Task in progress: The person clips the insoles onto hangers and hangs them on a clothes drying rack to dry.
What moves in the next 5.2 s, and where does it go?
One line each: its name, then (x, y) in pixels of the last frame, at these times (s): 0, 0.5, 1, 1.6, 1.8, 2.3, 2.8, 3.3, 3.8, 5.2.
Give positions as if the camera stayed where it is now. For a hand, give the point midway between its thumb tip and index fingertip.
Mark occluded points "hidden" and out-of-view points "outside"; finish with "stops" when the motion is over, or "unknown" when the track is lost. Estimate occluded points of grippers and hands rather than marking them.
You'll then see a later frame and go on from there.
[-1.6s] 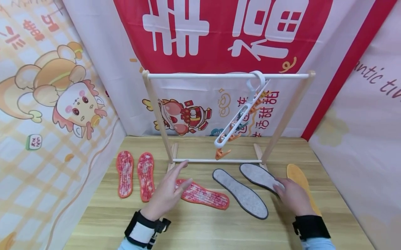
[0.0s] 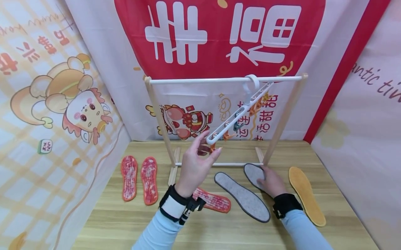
white clip hanger: (245, 109) (246, 108) (247, 110) (246, 109) (244, 109) (233, 108) (228, 109) (226, 109) stops
gray felt insole: (264, 183) (269, 178) (255, 173) (232, 171) (226, 170) (210, 165) (198, 164) (183, 162) (176, 158) (169, 146)
left hand: (213, 140) (216, 141) (204, 132) (199, 132) (194, 129) (183, 126) (178, 127) (177, 127) (176, 127) (175, 124)
right hand: (256, 172) (261, 166) (252, 165) (232, 167) (226, 166) (212, 160) (199, 158) (187, 154) (184, 150) (183, 144)

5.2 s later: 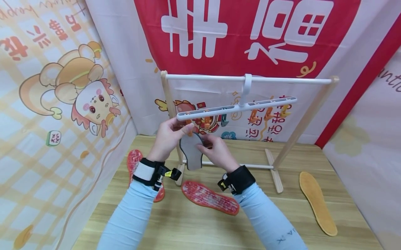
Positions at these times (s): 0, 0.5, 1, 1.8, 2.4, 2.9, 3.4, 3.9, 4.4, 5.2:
gray felt insole: (192, 150) (208, 160) stops
left hand: (189, 122) (188, 121) (189, 121) (188, 125) (178, 156) (182, 186) (178, 187) (181, 186) (184, 188) (186, 193)
right hand: (195, 143) (210, 147) (229, 160) (239, 170) (250, 181) (252, 189) (256, 191) (257, 191) (257, 190) (251, 181)

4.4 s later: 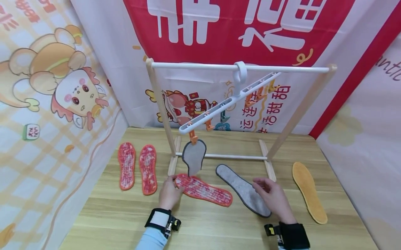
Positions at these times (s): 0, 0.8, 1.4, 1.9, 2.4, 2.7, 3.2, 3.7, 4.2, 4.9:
white clip hanger: (234, 100) (234, 100) (234, 100) (234, 100) (233, 100) (234, 99) (227, 100) (216, 100) stops
red patterned insole: (203, 191) (206, 197) (194, 195) (179, 194) (173, 192) (173, 193) (176, 191) (178, 180) (180, 165) (183, 161)
left hand: (177, 180) (178, 186) (168, 182) (158, 182) (155, 182) (157, 181) (164, 174) (169, 158) (174, 144) (175, 139)
right hand: (250, 182) (244, 173) (229, 141) (212, 128) (203, 129) (198, 124) (185, 123) (173, 121) (170, 118) (172, 115)

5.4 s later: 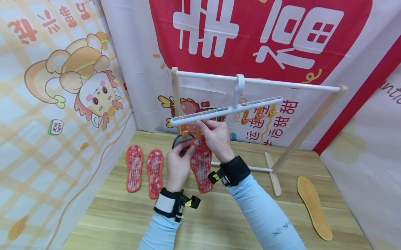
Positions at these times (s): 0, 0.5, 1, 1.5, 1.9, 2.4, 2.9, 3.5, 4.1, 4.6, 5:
red patterned insole: (201, 164) (208, 164) (214, 166) (218, 167) (219, 168) (219, 158) (229, 154) (237, 150) (249, 150) stops
left hand: (191, 143) (191, 141) (194, 140) (194, 140) (194, 140) (191, 136) (191, 133) (192, 132) (187, 138) (171, 158) (149, 182)
right hand: (193, 121) (194, 123) (196, 123) (197, 123) (196, 122) (206, 127) (236, 145) (255, 167) (258, 175) (258, 181) (259, 187)

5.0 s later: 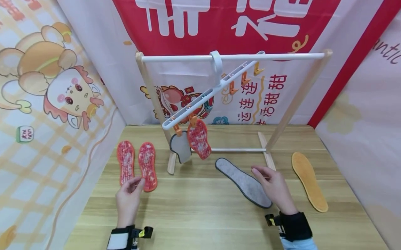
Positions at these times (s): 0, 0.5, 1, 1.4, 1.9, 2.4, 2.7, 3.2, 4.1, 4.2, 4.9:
red patterned insole: (148, 166) (148, 166) (148, 166) (148, 166) (155, 165) (156, 167) (156, 170) hidden (139, 196) (142, 195) (177, 196)
left hand: (140, 176) (134, 185) (136, 161) (136, 151) (141, 153) (139, 151) (136, 149) (135, 148) (138, 164) (139, 166) (169, 175)
right hand: (250, 168) (247, 174) (247, 175) (248, 173) (250, 173) (251, 173) (250, 174) (250, 174) (247, 172) (248, 171) (249, 148)

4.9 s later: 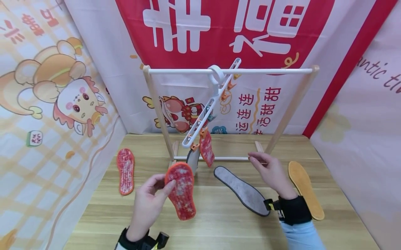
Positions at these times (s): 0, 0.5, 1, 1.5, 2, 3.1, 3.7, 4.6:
white clip hanger: (216, 97) (216, 97) (216, 97) (215, 100) (219, 100) (228, 101) stops
red patterned insole: (182, 190) (200, 193) (205, 186) (205, 185) (204, 178) (206, 153) (207, 151) (212, 147)
left hand: (171, 180) (191, 179) (197, 173) (198, 170) (195, 161) (198, 137) (200, 134) (204, 129)
right hand: (246, 156) (226, 128) (211, 115) (206, 115) (204, 115) (202, 108) (202, 107) (207, 106)

